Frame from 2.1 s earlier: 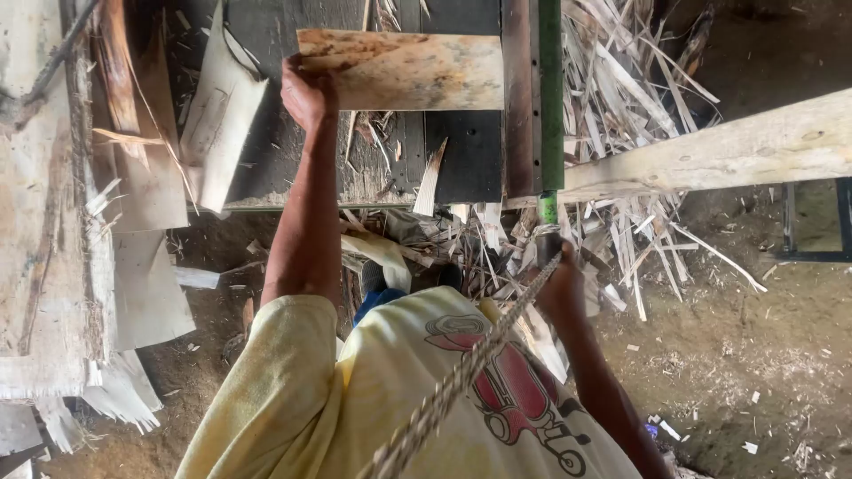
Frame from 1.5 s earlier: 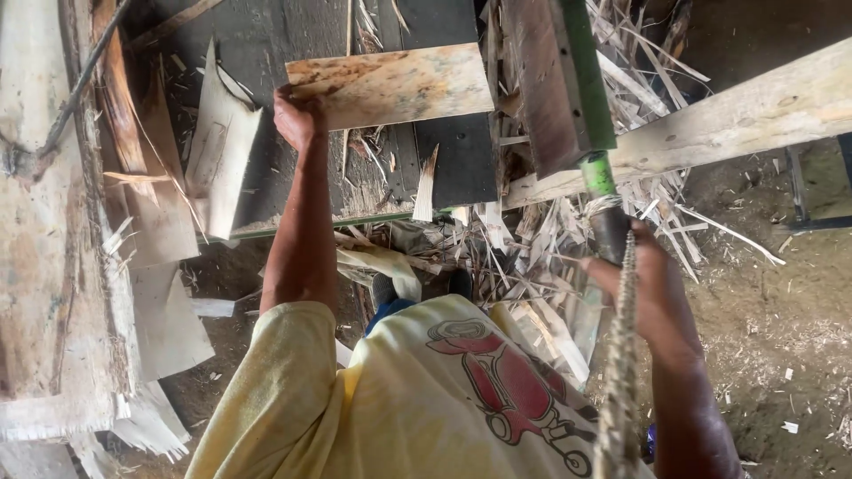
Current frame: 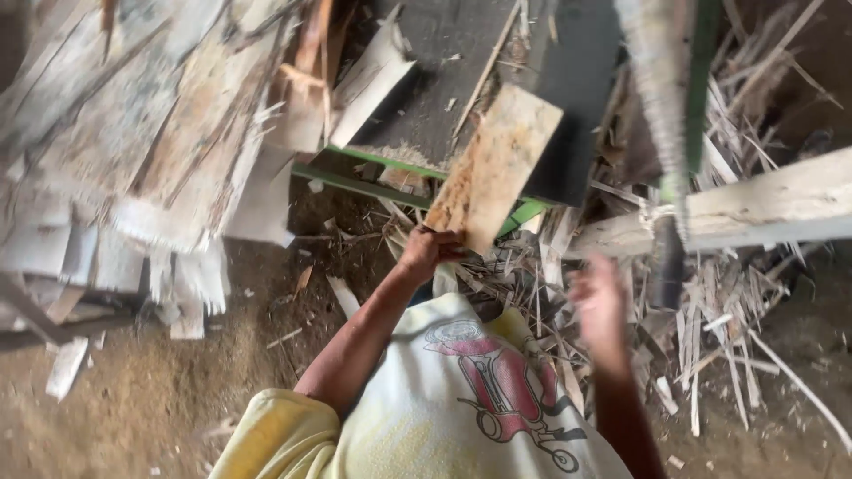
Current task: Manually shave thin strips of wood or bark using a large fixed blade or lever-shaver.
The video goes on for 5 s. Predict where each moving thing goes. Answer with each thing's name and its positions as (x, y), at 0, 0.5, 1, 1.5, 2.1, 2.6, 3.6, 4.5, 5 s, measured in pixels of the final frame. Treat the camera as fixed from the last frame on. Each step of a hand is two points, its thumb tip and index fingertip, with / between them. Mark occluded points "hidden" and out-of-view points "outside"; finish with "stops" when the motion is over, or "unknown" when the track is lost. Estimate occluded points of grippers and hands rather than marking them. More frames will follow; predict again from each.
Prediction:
green lever blade with handle: (692, 113) (692, 113) (692, 113) (692, 113) (692, 113) (692, 113) (692, 113) (679, 130) (667, 133)
brown-speckled rectangular veneer piece: (495, 168) (455, 175) (139, 103) hidden hidden hidden hidden hidden hidden
short pale curled veneer piece: (373, 80) (373, 80) (373, 80) (373, 80) (373, 80) (399, 74) (472, 216) (544, 139) (552, 119)
left hand: (454, 234)/(458, 231) (428, 279)/(433, 269) (190, 208)/(212, 197) (131, 234)/(106, 238) (152, 204)/(155, 206) (159, 190)/(156, 193) (466, 223)/(476, 204) (488, 129)/(494, 134) (502, 107)/(504, 109)
right hand: (596, 266)/(586, 256) (471, 282)/(468, 269) (226, 144)/(227, 175) (260, 245)/(255, 235) (320, 211)/(318, 202) (384, 127)/(392, 128) (490, 237)/(485, 233) (624, 260)/(645, 240) (609, 264)/(629, 247)

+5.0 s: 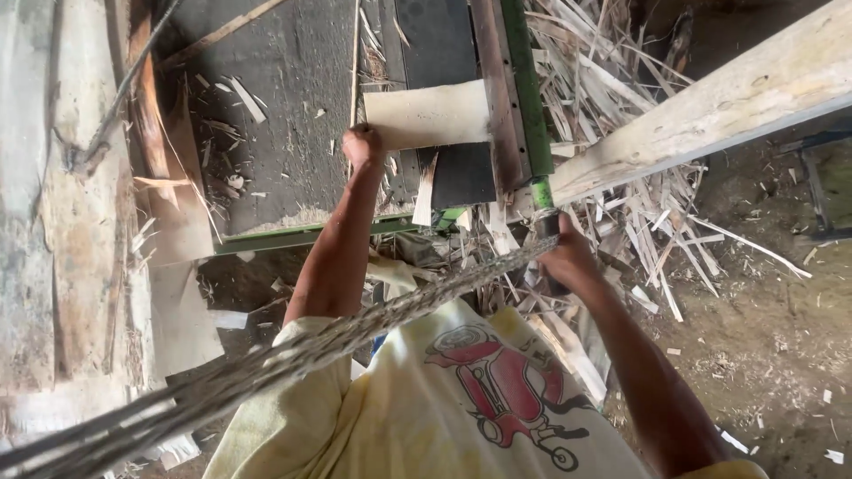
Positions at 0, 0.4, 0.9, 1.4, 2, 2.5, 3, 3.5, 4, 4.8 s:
green lever blade with handle: (528, 106) (553, 88) (513, 109) (516, 112) (524, 111) (512, 119) (554, 74) (502, 110) (486, 109) hidden
short pale curled veneer piece: (426, 116) (433, 119) (408, 119) (411, 131) (421, 131) (425, 129) (426, 129) (407, 126) (382, 173) outside
left hand: (371, 130)/(375, 131) (369, 132)/(373, 131) (355, 145)/(357, 144) (345, 136)/(348, 132) (373, 144)/(360, 127) (376, 137)/(365, 124) (379, 131)/(367, 122) (360, 144)/(351, 139) (345, 226)/(343, 215) outside
right hand: (541, 252)/(552, 224) (561, 237)/(570, 221) (515, 256)/(530, 238) (536, 267)/(543, 233) (543, 264)/(547, 234) (532, 268)/(545, 232) (588, 228)/(588, 200) (523, 257)/(533, 231) (522, 255)/(513, 237) (374, 309)/(375, 293)

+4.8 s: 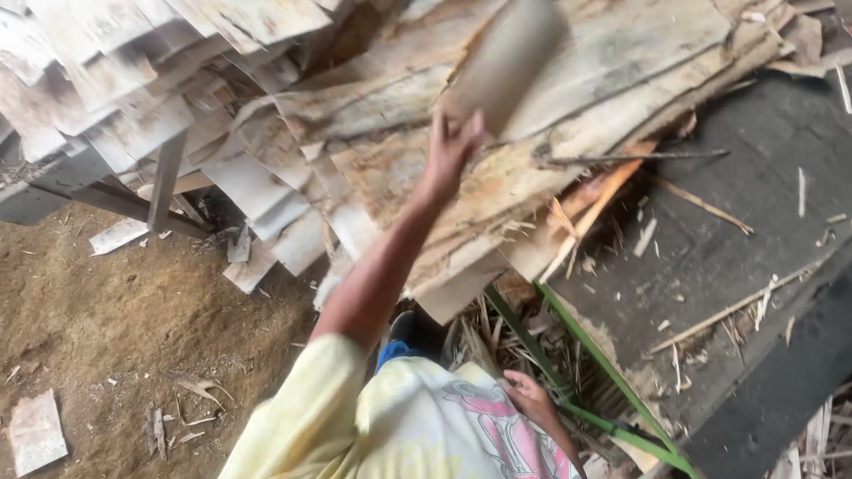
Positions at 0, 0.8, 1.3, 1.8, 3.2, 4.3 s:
short pale curled veneer piece: (506, 64) hidden hidden hidden hidden outside
large tapered gray-stained veneer sheet: (586, 64) (586, 64) (586, 64) (586, 64) (586, 64) (554, 126)
left hand: (478, 121)/(461, 109) (383, 225)/(340, 206) (368, 204)/(330, 197) (357, 185)/(325, 182) (440, 227)/(426, 199) (443, 222)/(440, 208)
right hand: (505, 385)/(506, 373) (470, 294)/(479, 284) (471, 282)/(473, 285) (449, 261)/(447, 247) (491, 250)/(505, 240) (462, 212)/(468, 222)

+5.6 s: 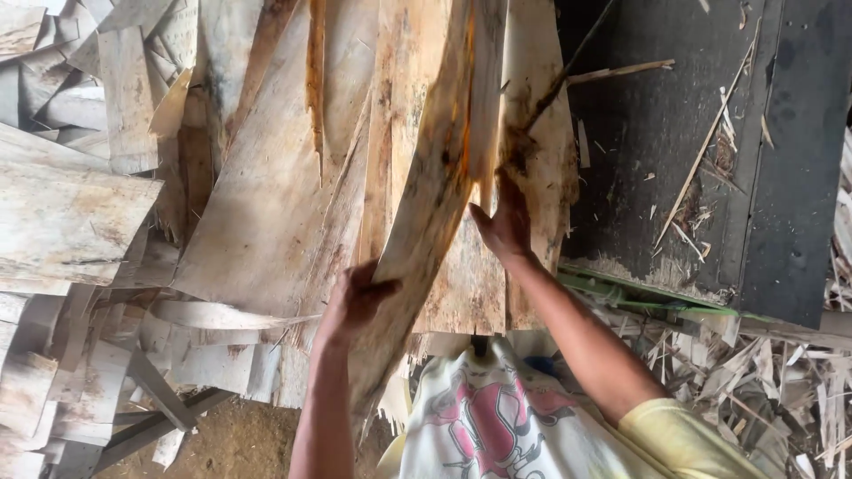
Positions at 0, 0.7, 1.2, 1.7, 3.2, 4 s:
long narrow veneer strip: (532, 67) (540, 96) (614, 76) (683, 127) (764, 216) (751, 225)
large tapered gray-stained veneer sheet: (433, 173) (419, 171) (379, 164) (364, 167) (480, 171) (480, 171)
left hand: (374, 277)/(392, 261) (381, 283)/(370, 285) (347, 267)/(343, 261) (340, 286)/(338, 283) (556, 280)/(552, 252) (629, 333)/(627, 325)
right hand: (474, 204)/(504, 164) (521, 200)/(525, 196) (628, 190)/(632, 185) (641, 244)/(645, 244) (691, 312)/(691, 304) outside/(849, 398)

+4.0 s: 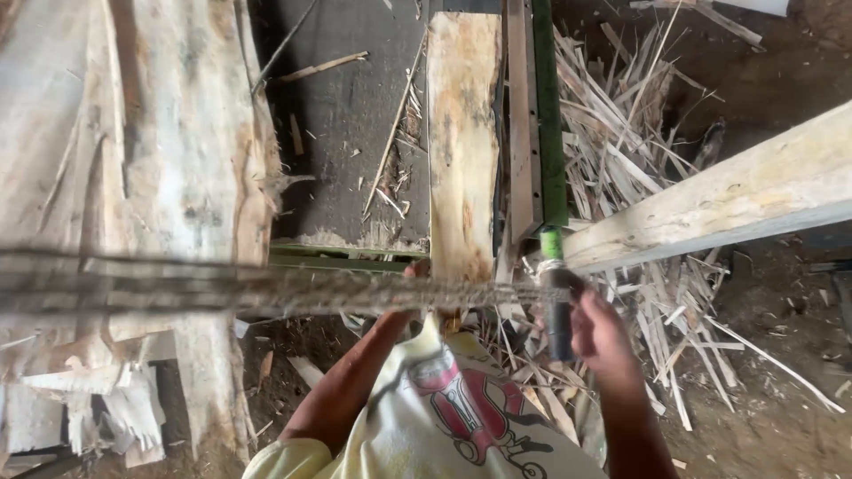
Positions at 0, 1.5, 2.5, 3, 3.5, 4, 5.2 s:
green lever blade with handle: (547, 133) (554, 149) (545, 150) (545, 140) (545, 139) (541, 143) (525, 166)
long narrow veneer strip: (465, 153) (481, 122) (428, 121) (419, 116) (459, 130) (474, 134) (470, 138)
left hand: (443, 281)/(443, 275) (462, 214)/(455, 200) (446, 223)/(411, 195) (427, 208)/(427, 197) (422, 213)/(426, 194) (447, 199)/(440, 164) (459, 181)/(446, 169)
right hand: (579, 289)/(560, 272) (545, 296)/(554, 283) (533, 299)/(548, 281) (537, 303)/(551, 285) (533, 303)/(551, 278) (524, 296)/(546, 275) (511, 310)/(527, 300)

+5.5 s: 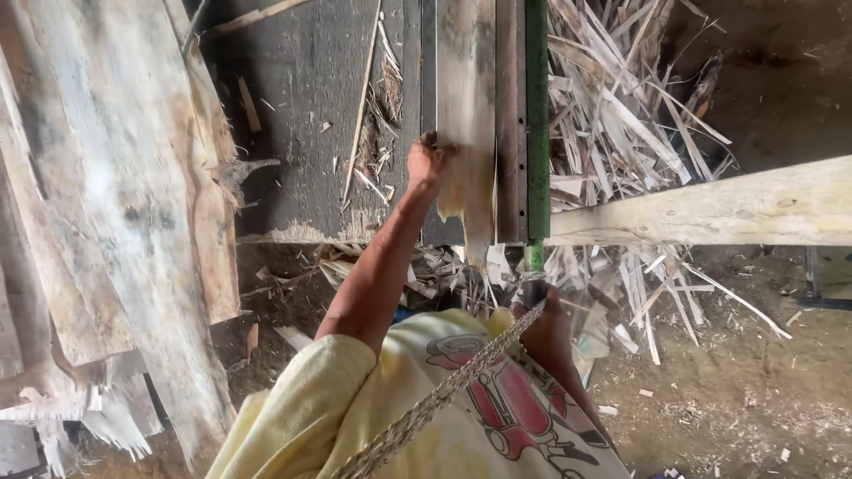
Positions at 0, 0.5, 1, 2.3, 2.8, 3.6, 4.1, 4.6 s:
green lever blade with handle: (535, 140) (542, 147) (544, 155) (568, 162) (568, 162) (568, 162) (568, 162) (574, 166)
long narrow veneer strip: (466, 100) (459, 128) (419, 141) (297, 141) (239, 84) (351, 107) (314, 115) (353, 108)
thin wood sliver: hidden hidden hidden (366, 173) (361, 221) hidden hidden hidden
left hand: (457, 146)/(449, 139) (441, 197)/(438, 193) (386, 219)/(386, 205) (273, 289)/(271, 289) (262, 157)/(254, 149) (389, 185)/(380, 187) (370, 168)/(355, 174) (366, 144)/(361, 135)
right hand: (530, 296)/(526, 300) (534, 318)/(533, 295) (524, 307)/(541, 295) (393, 209)/(389, 214) (437, 274)/(432, 268) (513, 344)/(517, 331) (566, 377)/(575, 388) (571, 322)/(560, 297)

